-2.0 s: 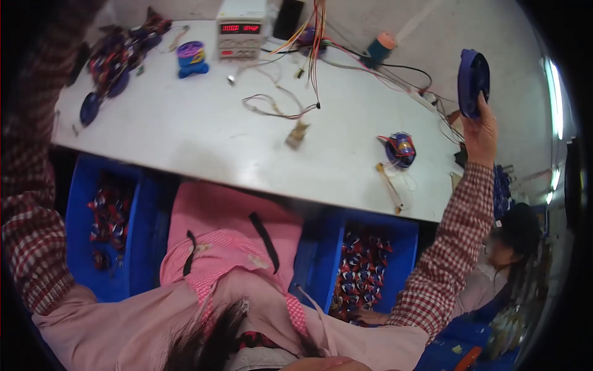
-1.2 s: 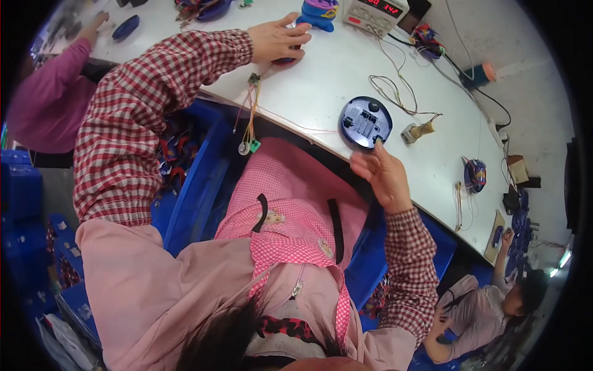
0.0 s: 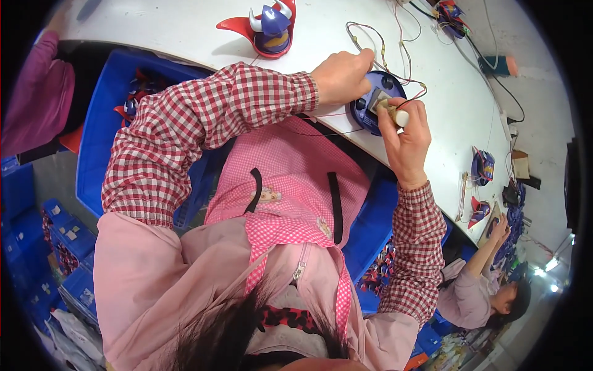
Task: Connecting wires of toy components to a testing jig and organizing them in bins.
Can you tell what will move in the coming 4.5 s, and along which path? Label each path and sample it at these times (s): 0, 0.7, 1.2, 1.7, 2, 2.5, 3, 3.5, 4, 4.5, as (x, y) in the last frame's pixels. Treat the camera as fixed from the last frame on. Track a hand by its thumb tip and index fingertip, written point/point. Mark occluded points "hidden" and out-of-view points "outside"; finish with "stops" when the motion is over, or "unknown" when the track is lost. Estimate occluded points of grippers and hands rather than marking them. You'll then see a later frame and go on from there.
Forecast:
wired test plug with tan handle: (389, 109) (397, 105) (404, 98) (399, 100) (401, 105) stops
round purple toy base: (377, 102) (386, 99) (391, 96) (387, 105) stops
small circuit boards with wires: hidden hidden hidden hidden (236, 90) (235, 91) (248, 107) (248, 117) (246, 111) (241, 106)
left hand: (366, 80)/(366, 66) (375, 72)/(375, 59) (381, 68)/(380, 55) (354, 57)/(350, 48) (208, 105)/(202, 88) (225, 89)/(221, 68) (238, 76)/(235, 63) (257, 146)/(254, 139) (243, 140)/(246, 137) (255, 139)/(260, 132)
right hand: (384, 108)/(393, 103) (392, 103)/(401, 99) (402, 92)/(408, 90) (404, 109)/(417, 100) (300, 182)/(309, 160) (234, 116)/(242, 105) (260, 140)/(258, 131) (270, 138)/(259, 133) (272, 134)/(271, 125) (270, 147)/(262, 125)

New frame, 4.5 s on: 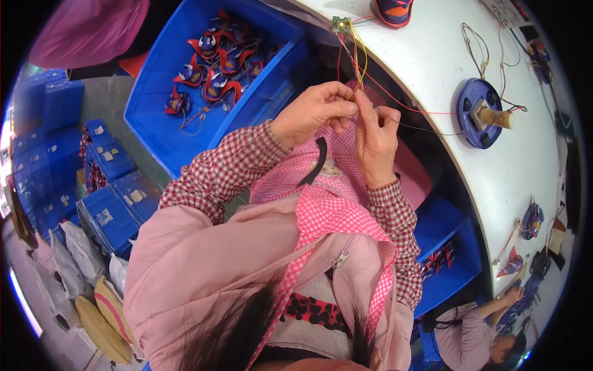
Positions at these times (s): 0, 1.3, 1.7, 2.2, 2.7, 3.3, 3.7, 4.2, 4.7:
wired test plug with tan handle: (491, 117) (491, 117) (491, 117) (491, 117) (491, 117) (501, 127) (528, 156) (517, 157) (517, 157)
round purple toy base: (480, 113) (480, 113) (480, 113) (480, 113) (480, 113) (486, 128) (487, 119) (491, 110) (491, 110)
purple horned toy head with red collar: (393, 7) (393, 7) (393, 7) (393, 7) (393, 7) (393, 7) (393, 7) (399, 0) outside
small circuit boards with wires: (353, 65) (349, 66) (345, 63) (346, 60) (355, 59) (358, 53) (358, 53) (358, 53) (406, 66)
left hand: (354, 105)/(357, 100) (352, 102)/(351, 98) (347, 99)/(347, 96) (356, 99)/(356, 100) (366, 103)/(364, 101) (474, 152)/(495, 90) (475, 146)/(490, 90) (390, 28)/outside (428, 3)/outside
right hand: (362, 119)/(364, 93) (352, 121)/(359, 115) (350, 123)/(357, 117) (367, 113)/(373, 111) (375, 111)/(382, 110) (495, 119)/(506, 118) (532, 143)/(530, 148) (449, 104)/(468, 86) (432, 63)/(440, 57)

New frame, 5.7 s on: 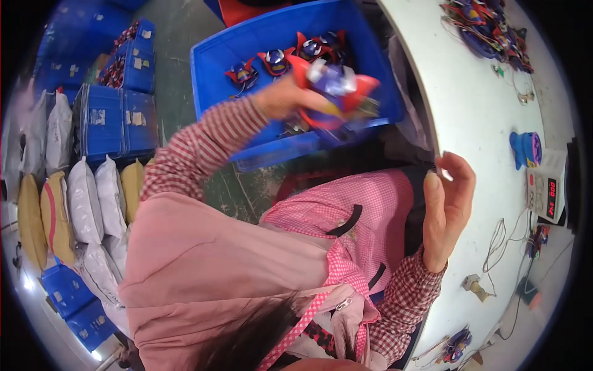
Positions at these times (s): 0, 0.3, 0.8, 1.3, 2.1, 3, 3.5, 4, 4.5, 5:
wired test plug with tan handle: (476, 288) (476, 288) (476, 288) (476, 288) (476, 288) (476, 288) (476, 288) (481, 266) (477, 256) (481, 253)
purple horned toy head with red collar: (331, 88) (258, 86) (253, 86) (256, 92) stops
purple horned toy head with red collar: (463, 333) (463, 333) (463, 333) (463, 333) (447, 318) (496, 164) (495, 170) (490, 175) stops
round purple toy base: hidden hidden hidden (453, 327) (448, 309) (463, 242) (466, 240) (460, 246) (464, 244) (466, 243)
small circuit boards with wires: hidden hidden hidden (433, 331) (413, 314) (463, 185) (481, 210) stops
left hand: (330, 109)/(344, 87) (256, 84)/(259, 82) (251, 84)/(252, 85) (402, 222)/(409, 213) (440, 328)/(463, 306) (489, 177)/(505, 145) (489, 174)/(506, 148) (472, 230)/(474, 219) (474, 225)/(477, 220) unknown
right hand: (432, 178)/(451, 159) (406, 191)/(420, 179) (457, 285)/(462, 280) (456, 337)/(452, 338) (439, 332)/(440, 332) (468, 267)/(466, 261) (477, 283)/(479, 285) (480, 266)/(484, 265) (472, 253)/(481, 257) (474, 249)/(484, 254)

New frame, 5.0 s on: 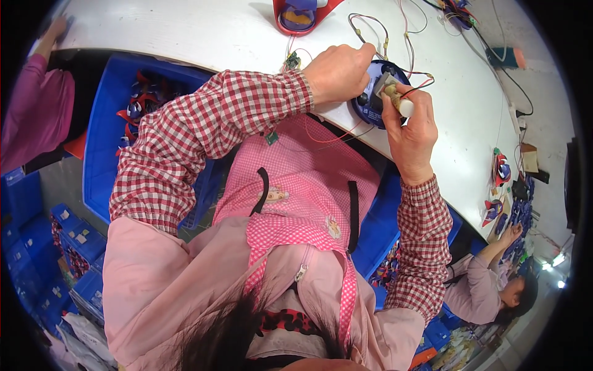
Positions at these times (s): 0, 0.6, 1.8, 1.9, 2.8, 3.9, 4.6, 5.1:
small circuit boards with wires: (290, 65) (290, 65) (267, 115) (268, 114) (279, 97) (279, 101) (283, 95) (284, 96)
right hand: (385, 99)/(400, 92) (383, 94)/(394, 90) (276, 147)/(276, 134) (276, 146)/(277, 133) (283, 143)/(282, 129) (281, 150)/(287, 132) (283, 147)/(288, 142) (285, 146)/(290, 141)

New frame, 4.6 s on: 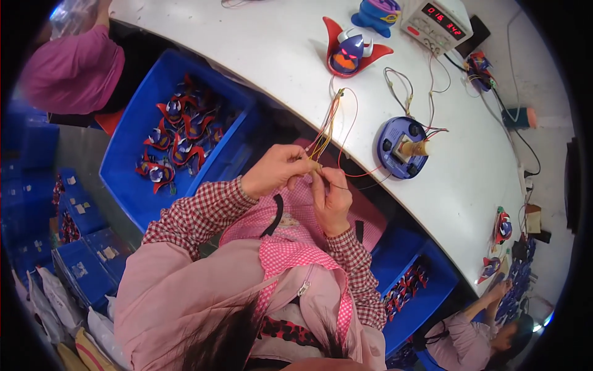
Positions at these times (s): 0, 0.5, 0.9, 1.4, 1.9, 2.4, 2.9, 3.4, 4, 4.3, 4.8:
wired test plug with tan handle: (410, 148) (410, 148) (410, 148) (410, 148) (410, 148) (423, 146) (460, 163) (460, 174) stops
purple horned toy head with red collar: (348, 52) (348, 52) (348, 52) (348, 52) (348, 52) (348, 52) (348, 52) (347, 53) (368, 66) (410, 125) (251, 110)
round purple toy base: (402, 147) (402, 147) (402, 147) (402, 147) (402, 147) (407, 150) (411, 146) (394, 141) (394, 141) (395, 157) (145, 217)
small circuit boards with wires: (327, 128) (327, 128) (327, 127) (325, 125) (342, 109) (342, 109) (342, 109) (342, 109) (384, 135) (380, 176) (255, 208)
left hand: (314, 163)/(309, 171) (313, 162)/(308, 169) (312, 161)/(309, 168) (313, 159)/(312, 167) (313, 158)/(306, 131) (396, 171)/(414, 116) (391, 170)/(400, 121) (351, 70)/(320, 37) (375, 78)/(371, 62) (407, 149)/(397, 119) (220, 158)/(225, 95)
right hand: (315, 174)/(321, 170) (317, 173)/(322, 170) (317, 173)/(322, 169) (316, 172)/(322, 169) (333, 183)/(339, 174) (409, 145)/(422, 139) (464, 155)/(468, 156) (393, 121)/(402, 107) (402, 116)/(403, 105) (423, 131)/(429, 120) (266, 136)/(271, 103)

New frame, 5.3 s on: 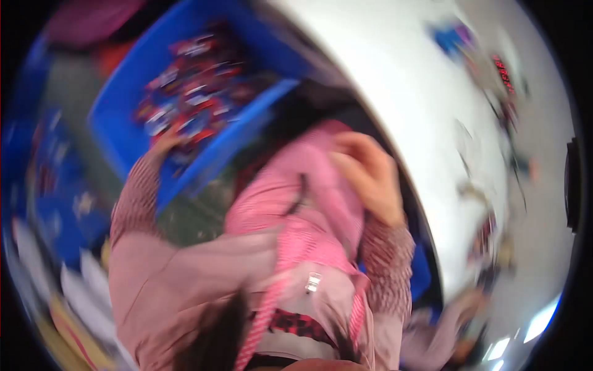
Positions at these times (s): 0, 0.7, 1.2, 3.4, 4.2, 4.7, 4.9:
wired test plug with tan handle: (473, 192) (473, 192) (473, 192) (473, 192) (473, 192) (472, 170) (473, 167)
purple horned toy head with red collar: (490, 212) (490, 212) (519, 203) hidden (439, 78) (446, 86) (446, 86)
round purple toy base: hidden hidden hidden (502, 237) (447, 162) stops
left hand: (195, 145)/(198, 127) (274, 137)/(277, 126) (515, 202)/(531, 196) (543, 146)/(555, 168) (441, 75)/(450, 82) (455, 139)/(451, 126) (445, 145)/(441, 136)
right hand: (346, 159)/(345, 143) (516, 229)/(517, 225) (518, 217)/(515, 217) (506, 237)/(506, 231) (459, 167)/(463, 162) (471, 165)/(471, 164) (470, 166)/(468, 162)

